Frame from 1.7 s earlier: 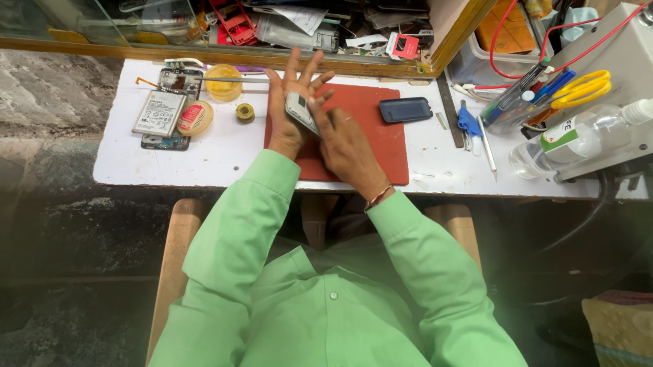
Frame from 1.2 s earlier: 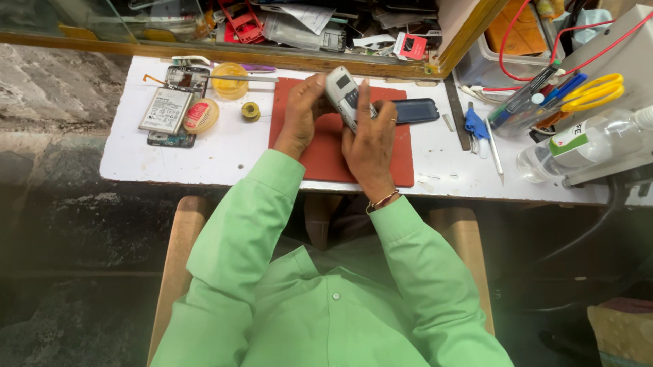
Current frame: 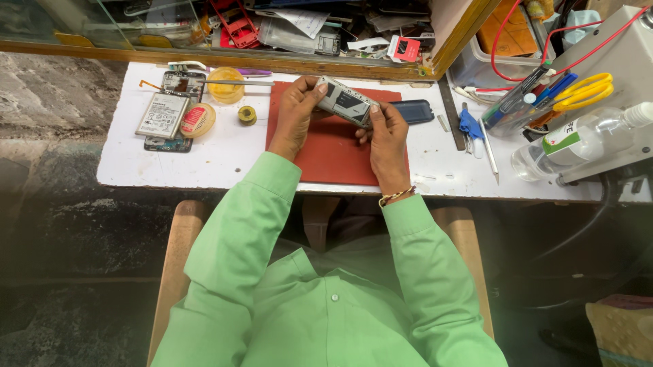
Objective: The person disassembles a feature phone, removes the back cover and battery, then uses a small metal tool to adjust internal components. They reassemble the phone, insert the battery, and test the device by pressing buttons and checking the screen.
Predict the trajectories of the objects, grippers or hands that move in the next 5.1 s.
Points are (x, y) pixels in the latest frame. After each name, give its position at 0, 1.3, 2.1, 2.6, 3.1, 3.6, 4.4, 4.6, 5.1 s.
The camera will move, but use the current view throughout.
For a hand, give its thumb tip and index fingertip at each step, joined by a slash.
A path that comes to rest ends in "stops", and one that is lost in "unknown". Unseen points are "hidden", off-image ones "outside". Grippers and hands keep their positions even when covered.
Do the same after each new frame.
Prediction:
black and grey feature phone: (346, 103) (345, 96) (339, 89) (345, 101) stops
left hand: (323, 85)/(327, 83) (323, 85)/(330, 75) (326, 88)/(324, 59) (337, 100)/(333, 64) (341, 101)/(339, 71) (339, 96)/(338, 70) (341, 98)/(338, 69) stops
right hand: (375, 105)/(365, 106) (363, 111)/(373, 85) (349, 110)/(345, 97) (359, 109)/(344, 109) (356, 115)/(345, 106) stops

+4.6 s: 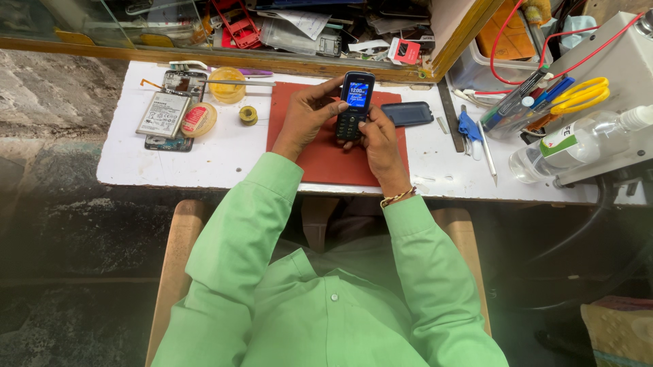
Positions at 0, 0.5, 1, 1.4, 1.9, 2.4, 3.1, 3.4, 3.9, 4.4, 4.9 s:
left hand: (345, 106)/(343, 76) (346, 107)/(343, 77) (345, 107)/(342, 77) (344, 106)/(343, 78) (344, 105)/(343, 78) (345, 103)/(343, 76) (343, 99)/(344, 74) (342, 99)/(343, 73) (343, 100)/(344, 73) (347, 108)/(344, 75) (344, 106)/(347, 88)

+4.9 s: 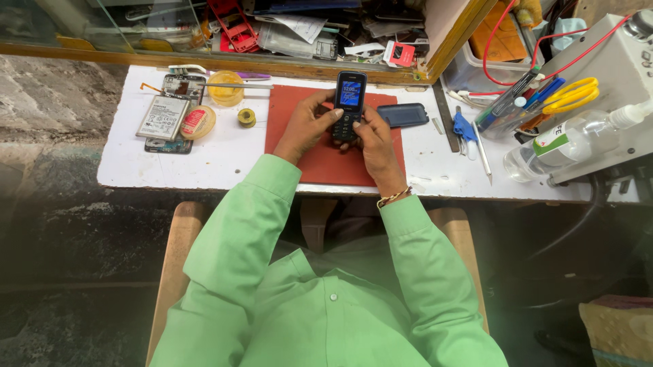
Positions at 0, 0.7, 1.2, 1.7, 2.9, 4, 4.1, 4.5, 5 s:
black and grey feature phone: (348, 106) (342, 104) (310, 101) (316, 104) (324, 104) (322, 107) (323, 106) (324, 104) (314, 100)
small silver screwdriver: (508, 115) (508, 115) (508, 115) (508, 115) (508, 115) (522, 97) (521, 96) (520, 93) (575, 82)
left hand: (340, 112)/(343, 94) (335, 109)/(335, 90) (293, 94)/(322, 93) (293, 91)/(330, 91) (302, 92)/(335, 99) (298, 90)/(336, 98) (299, 90)/(336, 97) (300, 89)/(337, 96) (295, 91)/(323, 89)
right hand: (356, 121)/(345, 107) (353, 119)/(342, 102) (334, 132)/(338, 106) (489, 131)/(496, 125) (543, 125)/(551, 121) (510, 96)/(525, 84) (511, 98)/(525, 86) (516, 91)/(527, 88) (578, 80)/(588, 67)

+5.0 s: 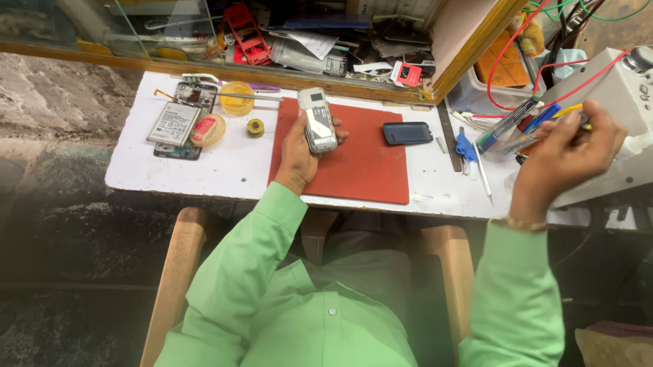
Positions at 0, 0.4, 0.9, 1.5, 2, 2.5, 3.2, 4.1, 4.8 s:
black and grey feature phone: (317, 120) (325, 122) (327, 122) (335, 129) (337, 129) (341, 138) (343, 138) (341, 135) (330, 125)
black and white phone battery: (320, 124) (327, 126) (327, 129) (334, 138) (335, 139) (339, 147) (342, 147) (341, 144) (328, 133)
small silver screwdriver: (564, 124) (364, 169) (389, 164) (412, 136) (378, 131) (382, 115) (387, 119) (384, 113) (479, 143)
left hand: (299, 111)/(327, 110) (307, 113)/(336, 112) (311, 115)/(339, 114) (315, 114)/(345, 123) (320, 114)/(348, 129) (335, 123)/(354, 134) (338, 124)/(353, 137) (340, 128)/(350, 136) (321, 111)/(341, 115)
right hand: (569, 118)/(578, 107) (391, 182)/(391, 169) (395, 171)/(397, 158) (456, 130)/(428, 144) (403, 118)/(385, 137) (410, 86)/(400, 112) (415, 93)/(400, 119) (414, 84)/(402, 111) (486, 136)/(486, 133)

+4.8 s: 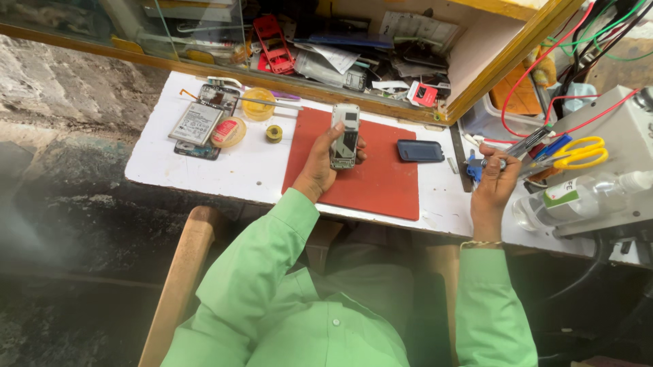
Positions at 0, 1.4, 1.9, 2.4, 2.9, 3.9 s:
black and grey feature phone: (345, 137) (347, 139) (346, 137) (373, 164) (356, 146) (359, 152)
black and white phone battery: (345, 144) (366, 145) (454, 183) stops
small silver screwdriver: (488, 165) (481, 190) stops
left hand: (338, 123)/(356, 128) (332, 124)/(355, 132) (329, 127)/(354, 127) (365, 148)/(375, 161) (356, 140)/(363, 126) (361, 146)/(369, 132)
right hand: (495, 159)/(495, 156) (370, 151)/(378, 143) (457, 179)/(465, 171) (394, 166)/(399, 137) (354, 165)/(365, 162) (369, 144)/(362, 134)

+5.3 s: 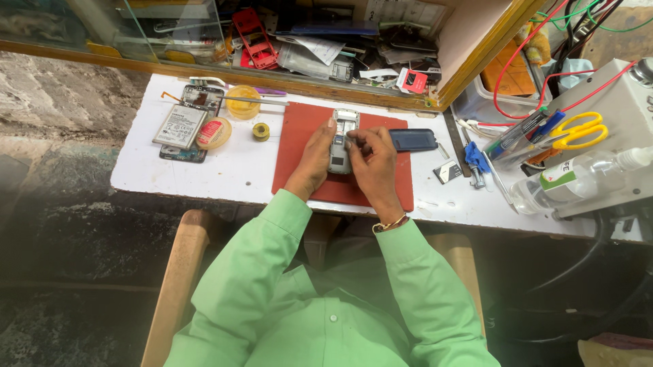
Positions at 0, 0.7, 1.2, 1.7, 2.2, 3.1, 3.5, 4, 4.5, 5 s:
left hand: (330, 120)/(346, 121) (327, 121)/(345, 123) (326, 121)/(336, 113) (339, 133)/(327, 119) (339, 129)/(342, 132) (322, 123)/(342, 118) (323, 122)/(346, 118) (325, 122)/(348, 120) stops
right hand: (347, 143)/(348, 133) (339, 142)/(342, 137) (368, 138)/(367, 142) (373, 133)/(368, 134) (375, 127)/(373, 130) (335, 148)/(334, 138) (340, 150)/(340, 140) stops

